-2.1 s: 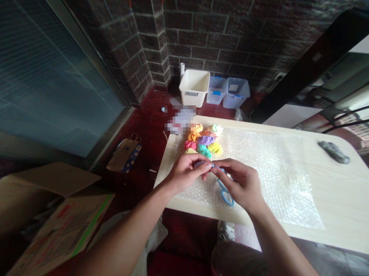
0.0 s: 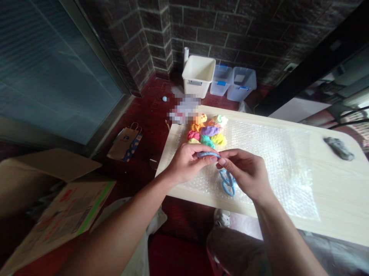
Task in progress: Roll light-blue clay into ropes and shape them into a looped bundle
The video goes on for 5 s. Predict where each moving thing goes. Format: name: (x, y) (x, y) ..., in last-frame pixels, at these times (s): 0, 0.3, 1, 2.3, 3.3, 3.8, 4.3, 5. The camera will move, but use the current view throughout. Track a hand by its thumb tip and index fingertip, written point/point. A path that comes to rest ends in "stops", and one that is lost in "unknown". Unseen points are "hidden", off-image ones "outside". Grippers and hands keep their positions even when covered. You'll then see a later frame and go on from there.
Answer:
light-blue yarn-like bundle with trailing strand: (206, 155) (206, 157) (206, 155) (212, 150) (198, 149) (197, 156) (194, 150) (188, 144)
left hand: (220, 159)/(220, 155) (222, 160)/(222, 154) (221, 162)/(220, 154) (219, 160)/(217, 145) (207, 138)/(203, 143) (205, 142)/(203, 150) (199, 130)/(189, 154) (191, 121)/(183, 150)
right hand: (218, 161)/(217, 159) (217, 163)/(216, 160) (218, 164)/(218, 161) (224, 162)/(223, 160) (205, 166)/(206, 167) (217, 158)/(213, 162) (217, 158)/(212, 164) (220, 158)/(214, 164)

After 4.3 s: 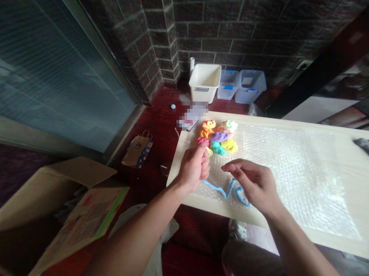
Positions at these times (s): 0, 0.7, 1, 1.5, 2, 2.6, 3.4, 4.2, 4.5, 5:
light-blue yarn-like bundle with trailing strand: (204, 157) (199, 151) (188, 147) (199, 149) (187, 148) (181, 146) (208, 145) (209, 149) stops
left hand: (209, 138)/(200, 161) (201, 129)/(194, 158) (189, 131)/(186, 153) (201, 136)/(203, 139) (188, 133)/(184, 154) (183, 132)/(179, 153) (221, 151)/(213, 142) (225, 158)/(212, 147) stops
right hand: (228, 166)/(224, 171) (232, 165)/(226, 171) (215, 175)/(210, 167) (207, 180)/(206, 176) (275, 148)/(259, 156) (259, 150)/(252, 156) (224, 166)/(222, 169) (225, 169)/(223, 168) stops

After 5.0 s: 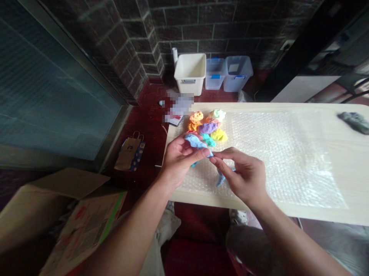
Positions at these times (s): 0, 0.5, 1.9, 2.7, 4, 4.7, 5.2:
light-blue yarn-like bundle with trailing strand: (196, 143) (211, 143) (210, 160) (205, 162) (205, 163) (209, 163) (208, 162)
left hand: (211, 151)/(199, 140) (214, 151)/(217, 149) (220, 164)/(221, 159) (220, 161)/(220, 162) (222, 161)/(224, 162) (225, 162)/(221, 171) (222, 159)/(223, 162)
right hand: (212, 161)/(210, 158) (225, 150)/(222, 140) (221, 163)/(220, 159) (221, 166)/(217, 158) (226, 167)/(224, 162) stops

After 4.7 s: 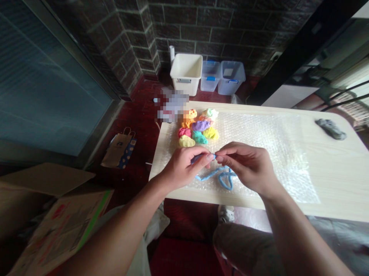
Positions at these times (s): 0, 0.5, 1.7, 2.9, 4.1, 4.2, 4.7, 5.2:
left hand: (215, 157)/(212, 166) (213, 155)/(213, 158) stops

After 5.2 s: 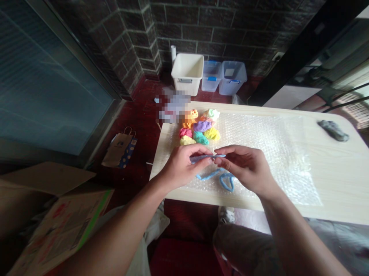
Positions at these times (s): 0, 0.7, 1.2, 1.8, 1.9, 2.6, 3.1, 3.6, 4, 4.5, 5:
left hand: (212, 159)/(213, 157) (216, 161)/(216, 150) (212, 159)/(213, 159) (212, 158)/(213, 160) (213, 159)/(213, 160) (214, 160)/(214, 156) (212, 159)/(213, 159) (214, 160)/(213, 159) (213, 160)/(213, 159) (213, 159)/(214, 160) (213, 160)/(212, 158)

